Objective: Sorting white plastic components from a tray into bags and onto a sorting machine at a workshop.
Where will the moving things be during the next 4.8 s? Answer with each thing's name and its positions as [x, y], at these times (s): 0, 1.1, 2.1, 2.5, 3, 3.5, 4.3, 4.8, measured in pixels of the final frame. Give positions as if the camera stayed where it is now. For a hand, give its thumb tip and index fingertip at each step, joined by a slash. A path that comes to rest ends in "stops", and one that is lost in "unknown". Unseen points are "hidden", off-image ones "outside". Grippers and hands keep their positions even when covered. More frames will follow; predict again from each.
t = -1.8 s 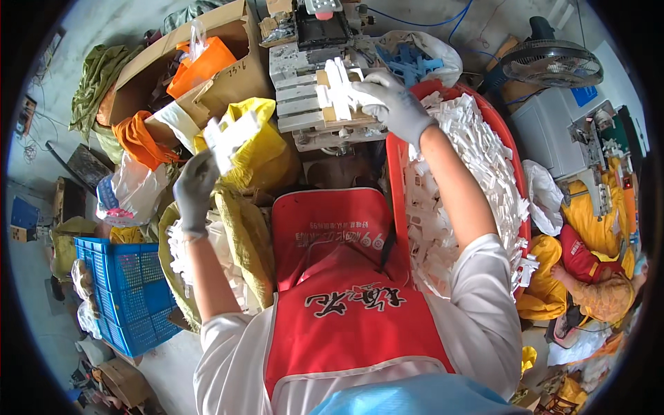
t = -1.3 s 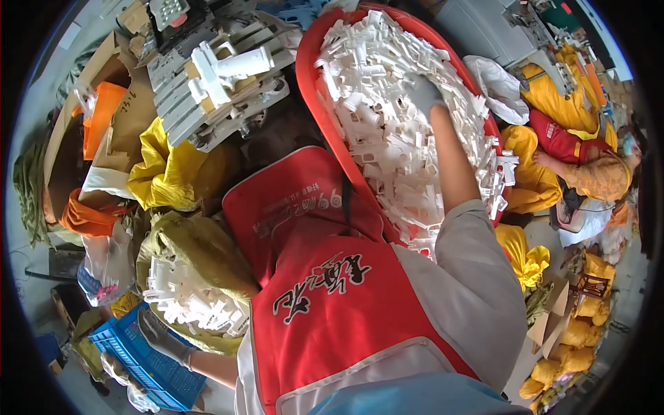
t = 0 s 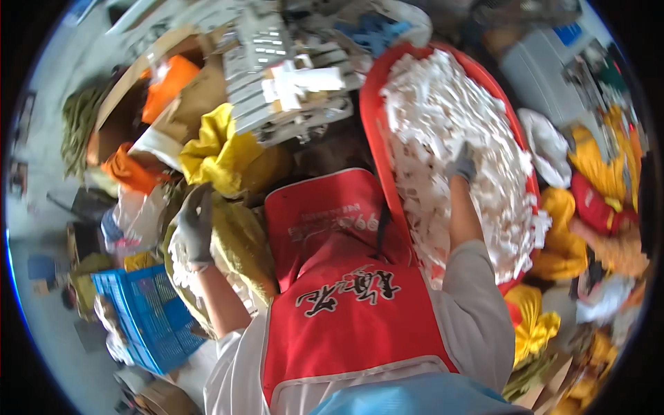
white plastic toy gun shell: [301, 83] [215, 123] hidden hidden hidden hidden hidden hidden
white plastic toy gun shell: hidden [302, 70] [298, 79] [298, 79] [298, 79] [298, 79] [198, 154] hidden
white plastic toy gun shell: hidden hidden hidden hidden [472, 170] [470, 156] [287, 79] [297, 81]
left hand: [206, 196]/[206, 187] [207, 151]/[195, 139] [171, 225]/[173, 216] [177, 225]/[180, 218] [181, 214]/[185, 205] [233, 128]/[227, 111] [192, 186]/[181, 174] [178, 282]/[170, 274]
right hand: [450, 164]/[466, 142] [340, 85]/[323, 62] [488, 180]/[497, 163] [465, 194]/[457, 188] [480, 178]/[483, 172] [474, 171]/[479, 157] [333, 84]/[310, 68] [456, 148]/[451, 134]

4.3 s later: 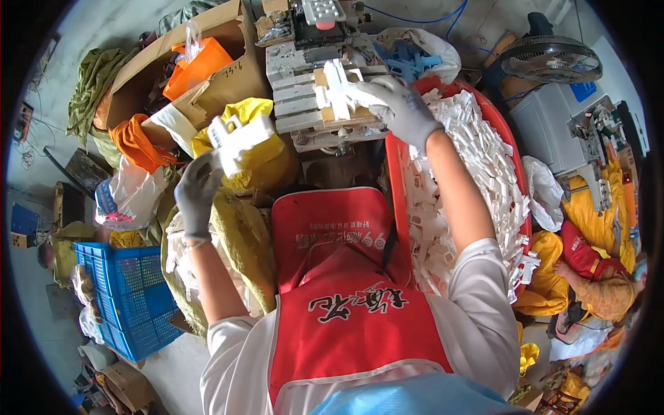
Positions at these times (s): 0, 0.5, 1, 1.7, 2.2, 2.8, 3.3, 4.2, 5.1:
white plastic toy gun shell: [344, 90] [353, 94] [353, 94] [353, 94] [353, 94] [319, 91] [187, 215] hidden hidden
white plastic toy gun shell: hidden hidden hidden hidden hidden [419, 111] [348, 90] stops
olive green woven sack of parts: [220, 259] [220, 259] [220, 259] [220, 259] [220, 259] [220, 259] [220, 259] [227, 263] [238, 262]
left hand: [218, 171]/[208, 156] [175, 268]/[168, 258] [180, 221]/[181, 211] [189, 211]/[190, 201] [270, 129]/[273, 119] [289, 110]/[285, 93] [188, 241]/[180, 234] [162, 279]/[160, 278] [181, 310]/[172, 312]
right hand: [378, 106]/[362, 85] [467, 184]/[466, 170] [464, 228]/[475, 212] [469, 230]/[467, 221] [482, 242]/[480, 231] [446, 134]/[443, 120] [375, 100]/[366, 88] [222, 193]/[223, 182] [257, 247]/[262, 218]

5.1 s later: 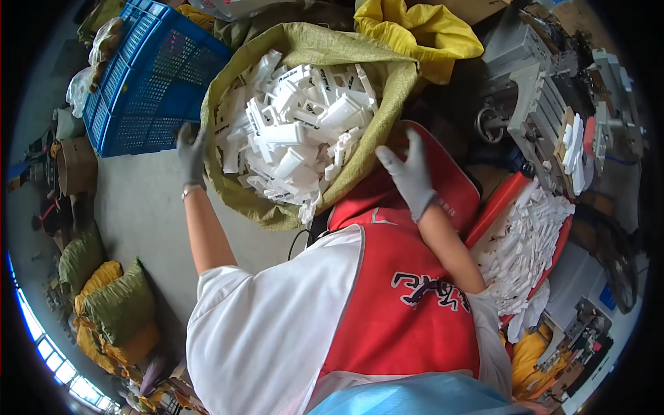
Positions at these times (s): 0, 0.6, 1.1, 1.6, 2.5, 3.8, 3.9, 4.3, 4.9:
olive green woven sack of parts: [303, 124] [308, 127] [308, 132] [310, 116] [310, 108] [306, 121] [305, 114] stops
left hand: [205, 126]/[191, 121] [216, 164]/[211, 160] [151, 156]/[160, 137] [150, 134]/[146, 132] [261, 44]/[256, 33] [268, 187]/[281, 145] [279, 180]/[296, 140] [434, 133]/[447, 126] [541, 125]/[552, 110]
right hand: [381, 147]/[402, 125] [413, 132]/[406, 125] [485, 104]/[456, 95] [475, 107]/[473, 103] [410, 63]/[409, 62] [390, 186]/[386, 159] [391, 189]/[391, 162] [490, 233]/[495, 227] [488, 246]/[502, 240]

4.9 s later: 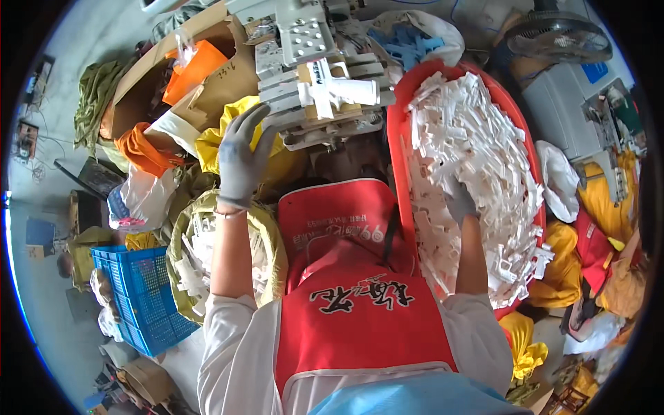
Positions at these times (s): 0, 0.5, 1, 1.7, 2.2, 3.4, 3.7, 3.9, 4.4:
white plastic toy gun shell: [334, 90] [312, 82] [187, 216] hidden hidden hidden hidden hidden hidden
white plastic toy gun shell: [444, 174] [443, 104] [335, 87] stops
left hand: [273, 128]/[266, 108] [283, 101]/[275, 83] [181, 243]/[177, 235] [208, 205]/[207, 196] [216, 211]/[216, 203] [260, 158]/[260, 154] [259, 163]/[257, 159] [247, 155]/[251, 147] [272, 123]/[270, 110]
right hand: [448, 195]/[454, 175] [459, 136]/[459, 112] [372, 103]/[354, 73] [448, 205]/[450, 193] [421, 217]/[426, 198] [447, 192]/[445, 181] [452, 188]/[446, 176] [443, 185]/[444, 174] [442, 193]/[449, 177]

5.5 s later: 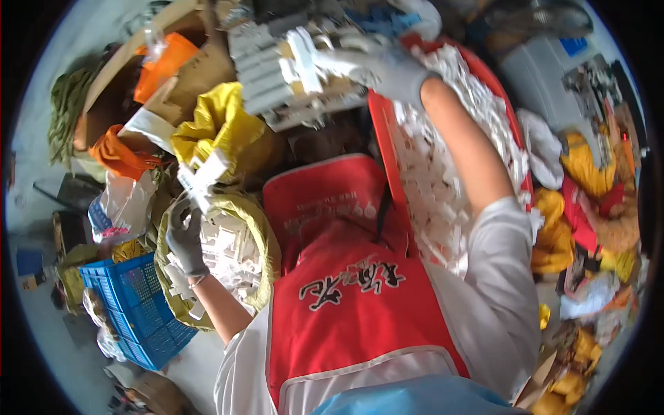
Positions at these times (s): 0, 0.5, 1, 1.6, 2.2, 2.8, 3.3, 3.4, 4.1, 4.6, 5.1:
white plastic toy gun shell: [314, 60] [319, 63] [319, 63] [319, 63] [319, 63] [206, 147] hidden hidden hidden hidden hidden
white plastic toy gun shell: hidden hidden hidden [430, 172] [432, 155] [313, 57] [319, 63] stops
left hand: [195, 210]/[186, 202] [173, 237]/[169, 227] [207, 201]/[206, 191] [232, 157]/[232, 146] [287, 80]/[277, 59] [198, 182]/[186, 171] [172, 266]/[166, 258] [164, 257]/[159, 249] [192, 212]/[193, 203] [206, 203]/[206, 196] [236, 156]/[236, 143]
right hand: [355, 71]/[331, 51] [421, 201]/[422, 187] [413, 163]/[416, 153] [439, 184]/[443, 168] [440, 164]/[433, 153] [354, 70]/[336, 47] [438, 117]/[434, 101] [456, 164]/[458, 154] [441, 159]/[442, 158] [426, 187]/[423, 174] [433, 190]/[439, 169]

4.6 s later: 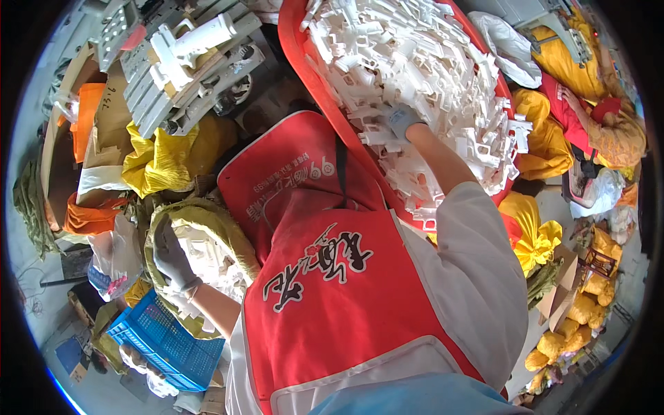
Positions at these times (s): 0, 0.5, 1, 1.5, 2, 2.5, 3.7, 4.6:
white plastic toy gun shell: [187, 52] [187, 52] [187, 51] [136, 192] hidden hidden hidden hidden
white plastic toy gun shell: hidden [380, 104] [389, 51] [184, 50] [194, 50] [194, 50] [194, 50] [133, 125]
left hand: [165, 226]/[164, 218] [163, 177]/[158, 165] [176, 76]/[166, 61] [146, 216]/[135, 211] [179, 302]/[170, 297] [150, 250]/[149, 241] [144, 146]/[144, 136] [137, 160]/[126, 152]
right hand: [390, 122]/[383, 109] [398, 124]/[398, 100] [409, 78]/[406, 61] [233, 38]/[200, 28] [371, 51]/[360, 39] [414, 116]/[427, 99] [421, 123]/[415, 112] [302, 9]/outside

